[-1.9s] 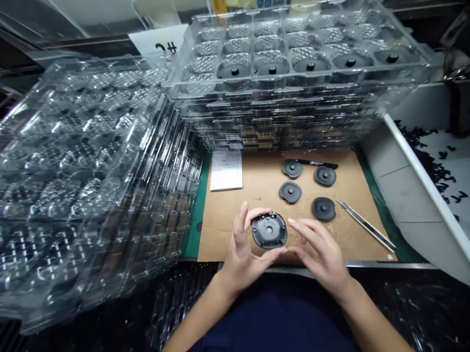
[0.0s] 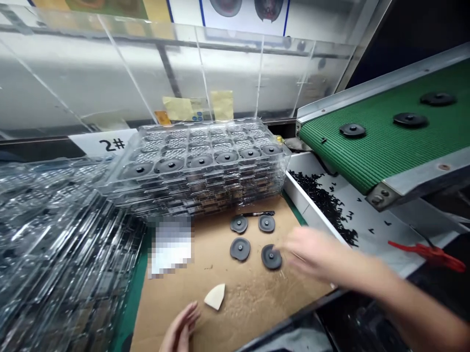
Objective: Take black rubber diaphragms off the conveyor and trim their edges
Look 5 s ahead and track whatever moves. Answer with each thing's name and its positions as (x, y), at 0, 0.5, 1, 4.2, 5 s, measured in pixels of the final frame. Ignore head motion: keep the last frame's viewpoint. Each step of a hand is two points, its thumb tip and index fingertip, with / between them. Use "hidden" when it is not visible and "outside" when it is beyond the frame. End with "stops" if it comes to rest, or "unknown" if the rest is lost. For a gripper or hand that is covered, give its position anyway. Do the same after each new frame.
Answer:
black rubber diaphragm: (352, 130) (321, 169) (279, 219) (255, 328) (254, 335)

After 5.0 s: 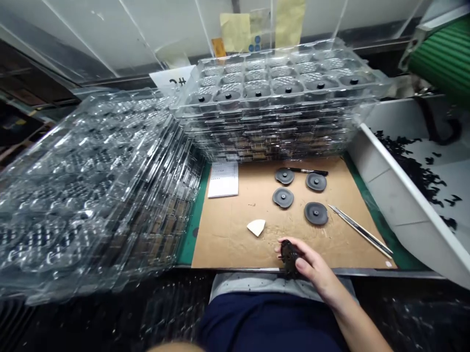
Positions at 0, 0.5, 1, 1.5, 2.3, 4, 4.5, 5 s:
black rubber diaphragm: (289, 257) (278, 256) (226, 217) (228, 216) (230, 216) hidden (257, 283) (253, 269)
white wedge sponge: (256, 227) (256, 227) (256, 227) (239, 209) (239, 210) (244, 282) (288, 272) (249, 250)
right hand: (295, 261)/(281, 242) (282, 247)/(265, 241) (259, 230)/(261, 219) (244, 213)/(239, 210) (240, 219)/(235, 218) (268, 282)/(246, 277) (292, 274)/(283, 264) (271, 254)/(259, 240)

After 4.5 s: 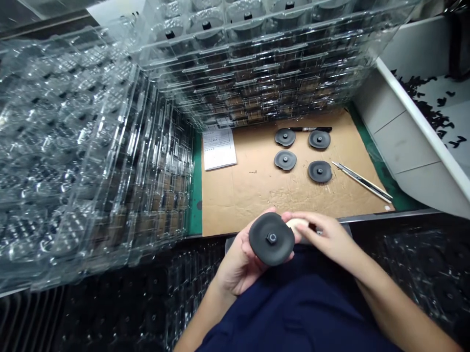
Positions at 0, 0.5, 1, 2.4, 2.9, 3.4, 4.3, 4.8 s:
black rubber diaphragm: (271, 239) (264, 228) (257, 224) (253, 229) (247, 213) (245, 203) (258, 198) (269, 215)
white wedge sponge: (296, 226) (258, 211) (273, 202) (286, 201) (286, 201) (286, 201) (248, 207) (285, 216)
left hand: (256, 245)/(274, 213) (252, 235)/(254, 205) (254, 235)/(249, 204) (246, 242)/(252, 204) (230, 218)/(244, 196) (231, 206)/(238, 191) (255, 210)/(252, 189) (267, 223)/(263, 193)
right hand: (300, 227)/(289, 220) (281, 212)/(267, 201) (278, 212)/(266, 201) unknown

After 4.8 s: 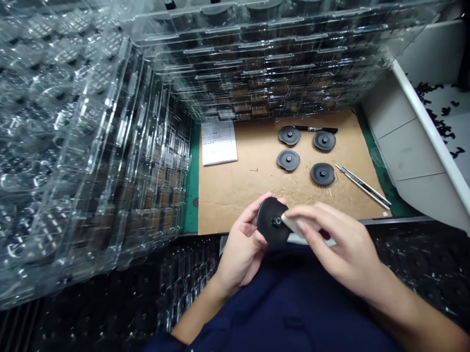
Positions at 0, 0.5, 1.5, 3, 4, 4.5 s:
black rubber diaphragm: (275, 221) (278, 238) (276, 233) (267, 224) (269, 237) (267, 240)
white wedge sponge: (292, 223) (255, 240) (253, 245) (278, 235) (302, 205) (249, 218)
left hand: (274, 231)/(268, 197) (283, 236)/(281, 211) (285, 252)/(282, 211) (262, 250)/(264, 199) (257, 246)/(275, 211) (262, 245)/(269, 212)
right hand: (301, 230)/(285, 220) (287, 236)/(260, 232) (289, 247)/(261, 252) (290, 246)/(274, 235) (307, 211)/(299, 195) (281, 222)/(261, 216)

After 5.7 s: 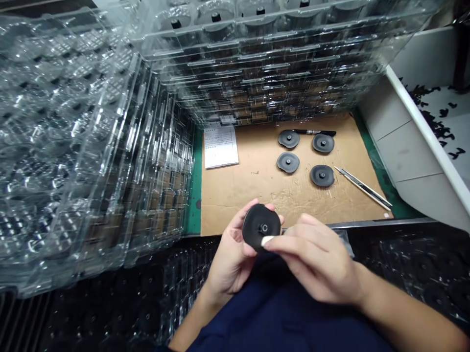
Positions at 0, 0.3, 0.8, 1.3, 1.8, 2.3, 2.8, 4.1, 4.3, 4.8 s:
black rubber diaphragm: (262, 228) (269, 232) (267, 228) (265, 221) (257, 219) (274, 240) (263, 232) (257, 213) (258, 216) (263, 213)
white wedge sponge: (267, 242) (295, 214) (316, 206) (265, 214) (298, 208) (262, 225) (287, 198) (288, 191) (286, 193) (280, 196)
left hand: (266, 247)/(260, 203) (262, 249)/(265, 204) (266, 236)/(265, 201) (265, 233)/(261, 202) (240, 227)/(256, 200) (269, 248)/(276, 211) (259, 242)/(266, 208) (245, 228)/(256, 190) (237, 224)/(259, 195) (271, 234)/(232, 181)
right hand: (283, 254)/(262, 244) (307, 215)/(296, 203) (321, 208)/(312, 193) (287, 224)/(270, 218) (299, 202)/(291, 198) (295, 231)/(276, 216) (289, 202)/(280, 194) (291, 192)/(281, 183) (271, 205)/(265, 195) (289, 212)/(290, 215)

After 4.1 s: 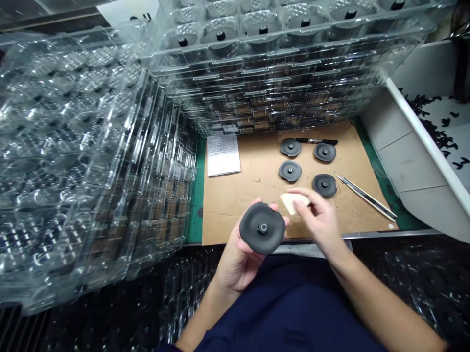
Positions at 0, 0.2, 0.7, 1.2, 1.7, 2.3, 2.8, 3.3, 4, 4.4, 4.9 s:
black rubber diaphragm: (262, 228) (263, 231) (268, 228) (279, 244) (285, 265) (287, 249) (288, 252) (299, 270) (288, 251) (280, 242) (288, 246)
white wedge sponge: (292, 202) (290, 204) (284, 208) (276, 214) stops
left hand: (251, 245)/(261, 203) (243, 240)/(263, 207) (276, 249)/(237, 195) (290, 267)/(255, 203) (303, 298)/(271, 208) (304, 280)/(265, 205) (307, 289)/(272, 204) (309, 305)/(298, 215) (305, 287)/(273, 207) (295, 262)/(267, 220) (300, 260)/(284, 234)
right hand: (296, 203)/(285, 194) (275, 215)/(269, 204) (293, 223)/(294, 227) (305, 244)/(298, 227) (305, 276)/(292, 252) (317, 249)/(325, 244) (312, 264)/(305, 247) (312, 279)/(312, 263) (320, 259)/(320, 259) (314, 255)/(309, 250) (314, 251)/(320, 256)

